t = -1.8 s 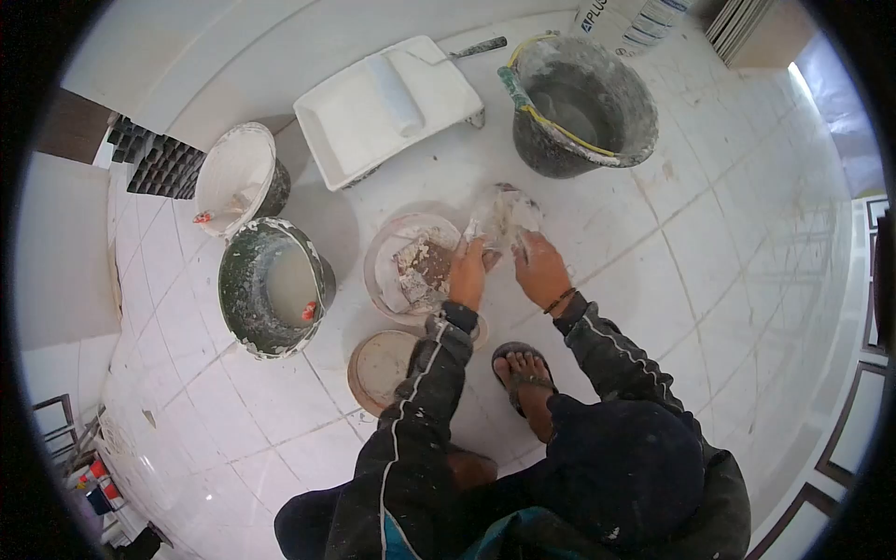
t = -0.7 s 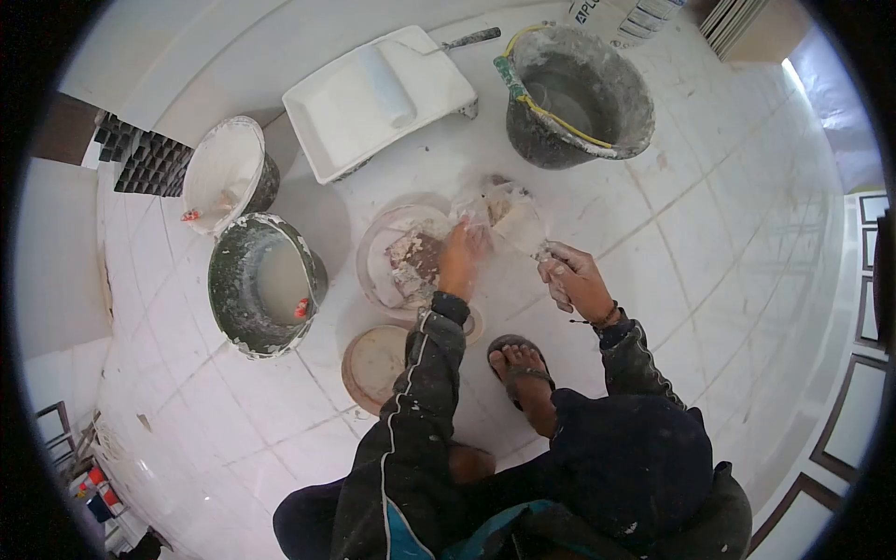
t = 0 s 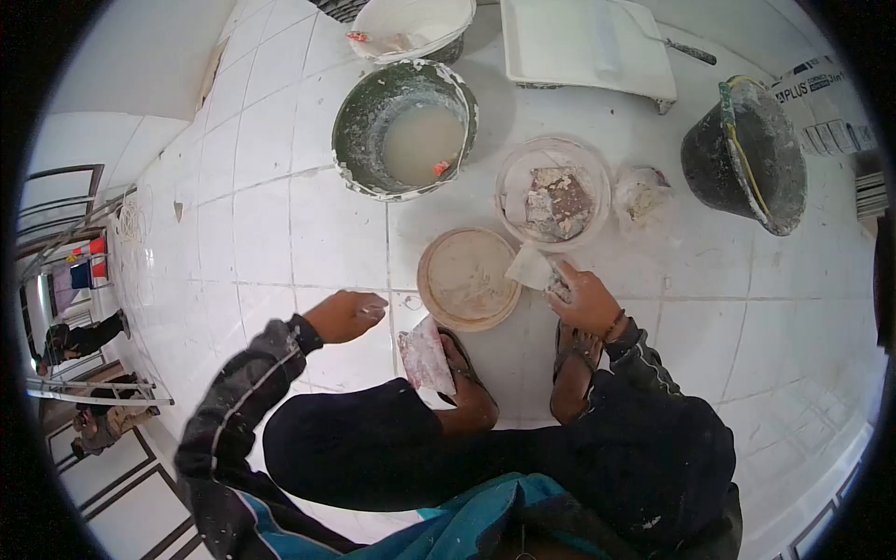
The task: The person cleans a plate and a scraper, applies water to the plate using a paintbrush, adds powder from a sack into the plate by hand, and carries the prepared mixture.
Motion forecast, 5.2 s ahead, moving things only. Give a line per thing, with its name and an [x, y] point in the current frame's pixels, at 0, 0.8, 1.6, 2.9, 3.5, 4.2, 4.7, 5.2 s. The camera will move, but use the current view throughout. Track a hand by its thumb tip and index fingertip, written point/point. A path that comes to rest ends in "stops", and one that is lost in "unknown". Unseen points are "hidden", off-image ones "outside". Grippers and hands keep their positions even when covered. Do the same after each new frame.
round tan plastic plate: [469, 279] [470, 281] [483, 299] [472, 319] [474, 312] [466, 284] [448, 238] [459, 268]
plaster-coated scraper: [540, 274] [538, 265] [543, 275] [507, 274] [520, 287] [529, 268] [495, 277] [523, 230]
left hand: [381, 315]/[383, 306] [451, 263]/[435, 245] [464, 290]/[452, 274] [488, 295]/[486, 267] [479, 274]/[484, 262] [441, 261]/[447, 248] [377, 270]/[374, 251] [445, 270]/[429, 219]
right hand: [551, 295]/[552, 261] [558, 283]/[549, 256] [557, 296]/[553, 274] [531, 292]/[514, 264] [542, 294]/[531, 279] [533, 286]/[535, 262] [493, 294]/[490, 297] [540, 248]/[530, 212]

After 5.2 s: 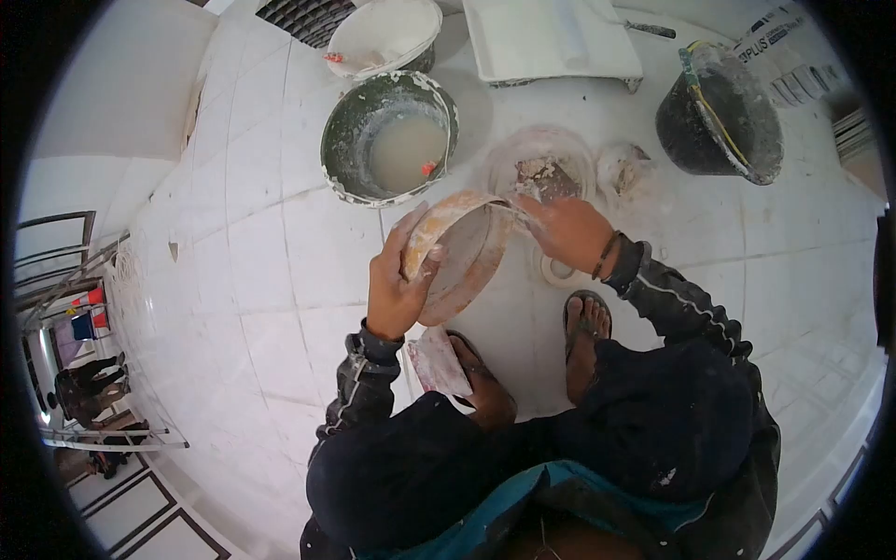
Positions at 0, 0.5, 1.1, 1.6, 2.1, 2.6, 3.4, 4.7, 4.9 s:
round tan plastic plate: [459, 256] [480, 288] [479, 279] [507, 282] [508, 281] [507, 281] [517, 290] stops
plaster-coated scraper: [515, 213] [530, 281] [489, 298] [495, 293] [494, 294] [495, 280] [498, 279] [535, 258] [533, 260]
left hand: [446, 255]/[424, 210] [416, 284]/[423, 261] [448, 313]/[443, 298] [518, 335]/[524, 334] [514, 331]/[523, 334] [517, 336]/[524, 331] [529, 335]/[529, 335] [491, 330]/[463, 294] [488, 327]/[460, 290]
right hand: [534, 227]/[519, 195] [546, 303]/[531, 276] [504, 309]/[497, 288] [506, 308]/[500, 285] [504, 308]/[500, 287] [503, 286]/[506, 276] [505, 295]/[503, 271] [528, 268]/[533, 249] [529, 272]/[529, 251]

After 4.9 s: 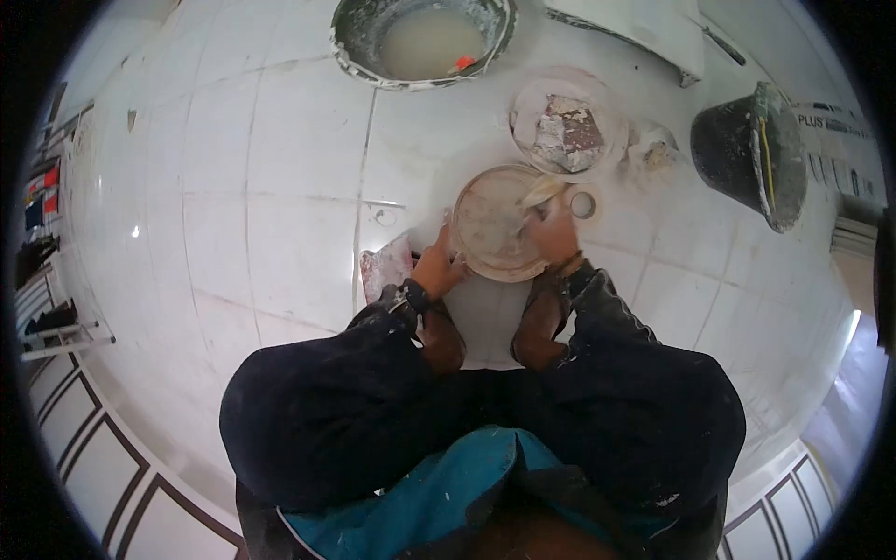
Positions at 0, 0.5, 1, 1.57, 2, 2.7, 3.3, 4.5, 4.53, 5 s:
plaster-coated scraper: [535, 202] [547, 203] [521, 214] [535, 193] [510, 217] [510, 210] [518, 194] [509, 206] stops
left hand: [464, 258]/[442, 209] [462, 259]/[445, 209] [460, 255]/[447, 210] [462, 259]/[445, 217] [469, 263]/[450, 223] [478, 258]/[456, 220] [480, 256]/[458, 218] [479, 260]/[459, 220] [478, 259]/[459, 219] [455, 213]/[451, 201]
right hand: [526, 213]/[532, 191] [543, 211]/[559, 187] [524, 215]/[537, 189] [529, 196]/[544, 187] [521, 210]/[545, 196] [508, 213]/[525, 192] [515, 199]/[529, 179] [506, 217]/[508, 196] [507, 218]/[508, 196] [509, 221]/[513, 185]

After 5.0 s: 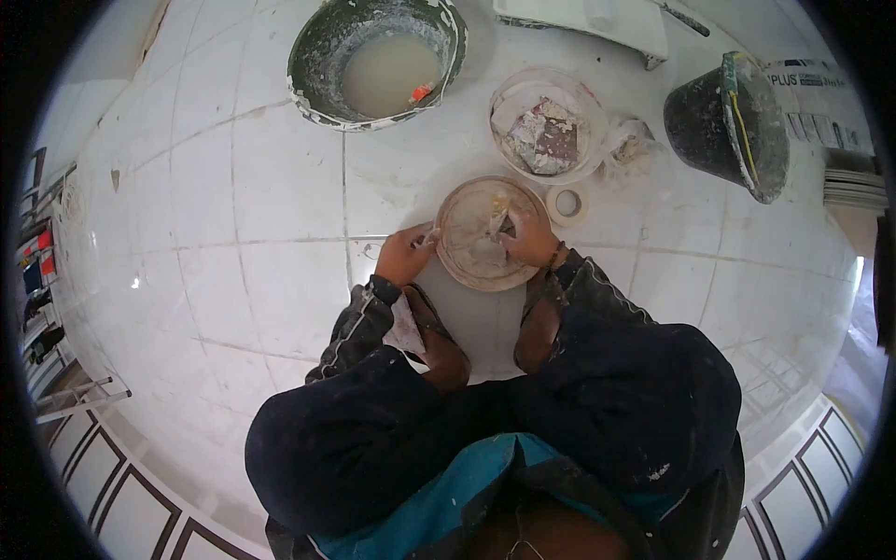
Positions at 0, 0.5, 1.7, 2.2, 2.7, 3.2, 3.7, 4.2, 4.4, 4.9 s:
round tan plastic plate: [491, 234] [474, 215] [492, 234] stops
plaster-coated scraper: [494, 224] [505, 201] [499, 235] [519, 199] [490, 234] [481, 222] [480, 225] [475, 215] [474, 224] [489, 235]
left hand: [438, 238]/[433, 226] [438, 249]/[408, 209] [456, 279]/[432, 245] stops
right hand: [492, 238]/[491, 202] [506, 210]/[514, 188] [504, 243]/[504, 217] [521, 208]/[522, 185] [491, 240]/[494, 215] [484, 232]/[485, 213] [484, 227]/[482, 205] [479, 233]/[474, 207] [479, 235]/[471, 208] [497, 245]/[485, 218]

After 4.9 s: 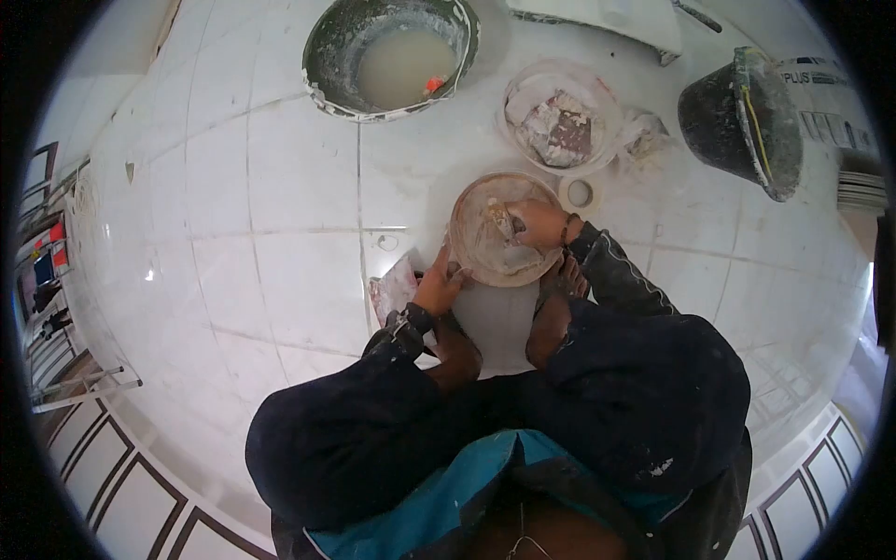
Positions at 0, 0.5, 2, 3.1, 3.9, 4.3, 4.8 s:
plaster-coated scraper: [503, 228] [528, 189] [540, 162] [527, 155] [520, 138] [531, 147] [535, 152]
small piece of sandpaper: hidden hidden hidden [576, 140] [568, 138] [547, 146] [550, 149]
left hand: [467, 271]/[448, 235] [475, 270]/[449, 241] [527, 165]/[539, 166] [512, 181]/[513, 162] [516, 163]/[519, 152] [535, 170]/[530, 152] [537, 165]/[535, 147]
right hand: [511, 237]/[499, 211] [518, 202]/[522, 186] [545, 211]/[529, 185] [580, 143]/[594, 121] [569, 156]/[579, 124] [546, 168]/[548, 145] [547, 178]/[545, 142]

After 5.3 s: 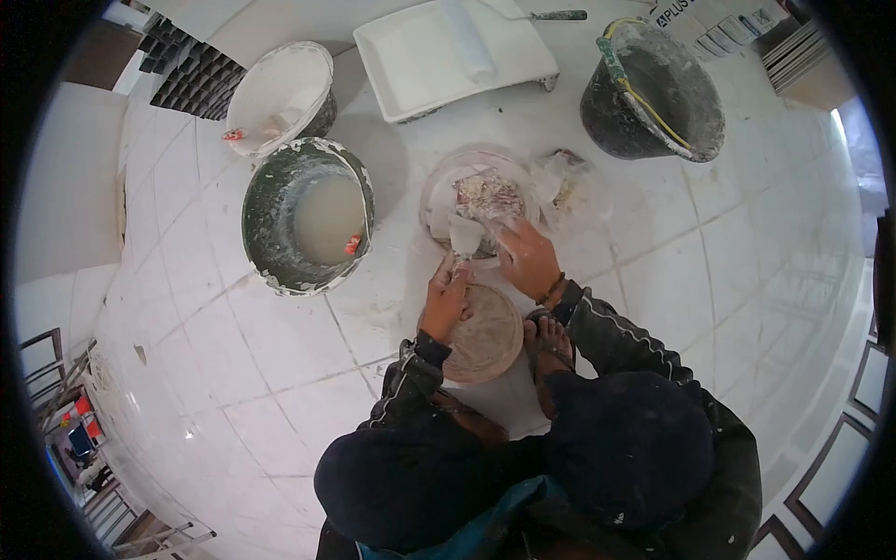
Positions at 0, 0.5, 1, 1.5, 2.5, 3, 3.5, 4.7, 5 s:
small piece of sandpaper: [497, 230] [505, 216] [468, 249] [476, 254] [467, 256] [458, 243] [470, 244] [476, 237] [465, 244]
right hand: [500, 251]/[488, 221] [512, 221]/[506, 201] [477, 266]/[465, 230] [484, 267]/[476, 235] [476, 276]/[469, 249] [467, 269]/[458, 234] [476, 273]/[468, 235] [484, 263]/[466, 232] [480, 273]/[462, 245]

